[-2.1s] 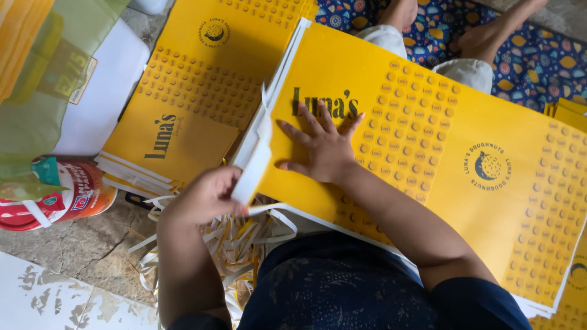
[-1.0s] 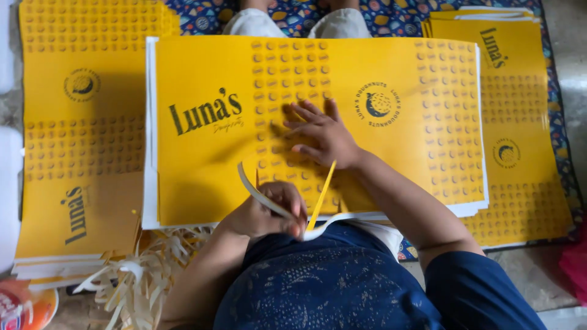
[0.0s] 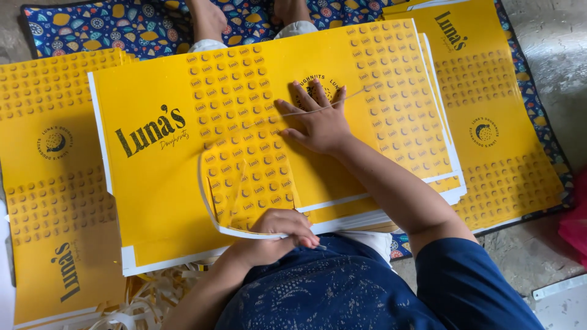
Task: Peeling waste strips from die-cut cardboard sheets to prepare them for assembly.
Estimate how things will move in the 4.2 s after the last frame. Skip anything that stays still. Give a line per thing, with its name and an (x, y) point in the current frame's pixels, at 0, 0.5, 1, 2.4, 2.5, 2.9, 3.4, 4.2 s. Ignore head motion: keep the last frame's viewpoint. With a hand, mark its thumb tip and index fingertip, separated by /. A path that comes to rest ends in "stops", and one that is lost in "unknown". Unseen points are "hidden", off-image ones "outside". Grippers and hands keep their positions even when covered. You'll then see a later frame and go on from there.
yellow Luna's die-cut cardboard sheet: (277, 138) (278, 132) (275, 135) (273, 134) (269, 134) (258, 130) stops
white L-shaped cardboard waste strip with yellow sliver: (202, 160) (196, 141) (193, 130) (201, 137) (195, 136) (187, 135) (179, 124) (178, 124)
long white cardboard waste strip: (456, 172) (456, 172) (456, 172) (456, 172) (456, 172) (456, 172) (456, 172) (432, 180)
left hand: (314, 240)/(316, 246) (285, 201)/(287, 191) (274, 202)/(276, 184) (277, 193)/(285, 159) (269, 192)/(278, 158) (275, 199)/(279, 166) (279, 206)/(280, 173) (282, 188)/(271, 156)
right hand: (281, 133)/(278, 103) (305, 183)/(297, 158) (298, 214)/(302, 193) (347, 197)/(351, 191) (340, 202)/(345, 193) (322, 212)/(332, 200) (326, 210)/(323, 188) (374, 179)/(365, 159)

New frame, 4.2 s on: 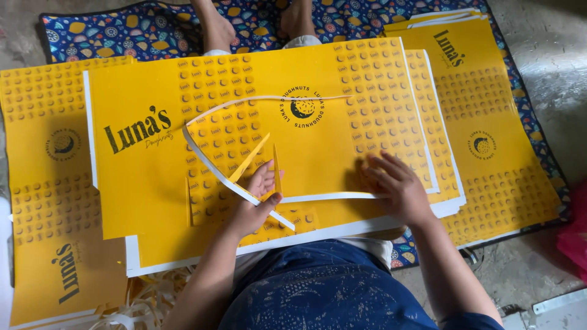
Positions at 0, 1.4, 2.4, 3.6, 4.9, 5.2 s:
white L-shaped cardboard waste strip with yellow sliver: (186, 129) (196, 142) (196, 143) (193, 142) (210, 108) (210, 109)
long white cardboard waste strip: (429, 191) (425, 177) (438, 182) (376, 242) (433, 181) (439, 176)
left hand: (283, 194)/(274, 163) (284, 201)/(275, 167) (279, 203)/(280, 176) (274, 206)/(278, 184) (273, 192)/(273, 176) (271, 194)/(273, 178)
right hand: (373, 188)/(365, 168) (432, 142)/(430, 145) (419, 116)/(415, 126) (415, 51)/(414, 55) (431, 184)/(432, 185) (435, 170)/(445, 160)

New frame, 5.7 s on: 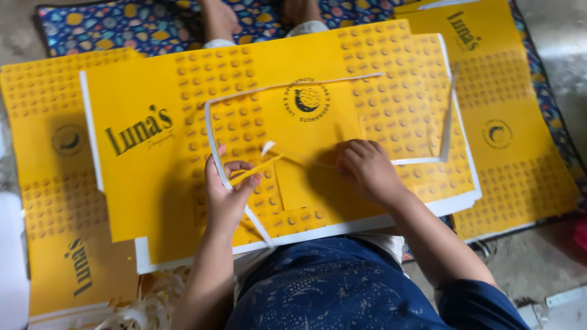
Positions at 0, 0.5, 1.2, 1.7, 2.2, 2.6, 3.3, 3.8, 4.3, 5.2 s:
white L-shaped cardboard waste strip with yellow sliver: (208, 108) (251, 89) (258, 113) (225, 160) (186, 167) (261, 172) (189, 151) (224, 153) (258, 178) (230, 159)
long white cardboard waste strip: (431, 160) (294, 166) (263, 214) (284, 220) (248, 189) (286, 215) (244, 178) (266, 183) (272, 197) (260, 187)
left hand: (258, 175)/(225, 150) (286, 168)/(288, 150) (253, 176)/(267, 170) (213, 138)/(222, 138) (188, 135)/(181, 139) (269, 136)/(259, 137) (184, 132)/(167, 145) (209, 133)/(195, 142) (249, 133)/(249, 134) (237, 141)/(214, 146)
right hand: (339, 167)/(342, 161) (299, 85)/(294, 76) (290, 155)/(274, 77) (265, 222)/(222, 160) (282, 187)/(262, 173) (289, 257)/(292, 216) (377, 98)/(386, 86) (255, 216)/(253, 161) (277, 209)/(268, 189) (270, 227)/(272, 164)

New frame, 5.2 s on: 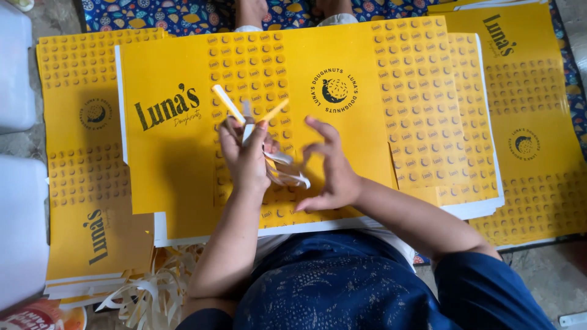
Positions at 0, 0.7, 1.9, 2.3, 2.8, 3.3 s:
white L-shaped cardboard waste strip with yellow sliver: (257, 142) (254, 147) (180, 307) (177, 299) hidden hidden
long white cardboard waste strip: (284, 172) (286, 157) (187, 296) (186, 289) hidden hidden
left hand: (266, 124)/(243, 128) (245, 149)/(233, 145) (205, 285)/(160, 292) (193, 288)/(165, 283) (192, 200)/(153, 176) (276, 177)/(252, 143)
right hand: (294, 211)/(301, 148) (291, 180)/(300, 155) (208, 312)/(181, 289) (199, 305)/(170, 293) (266, 193)/(252, 162) (412, 127)/(422, 98)

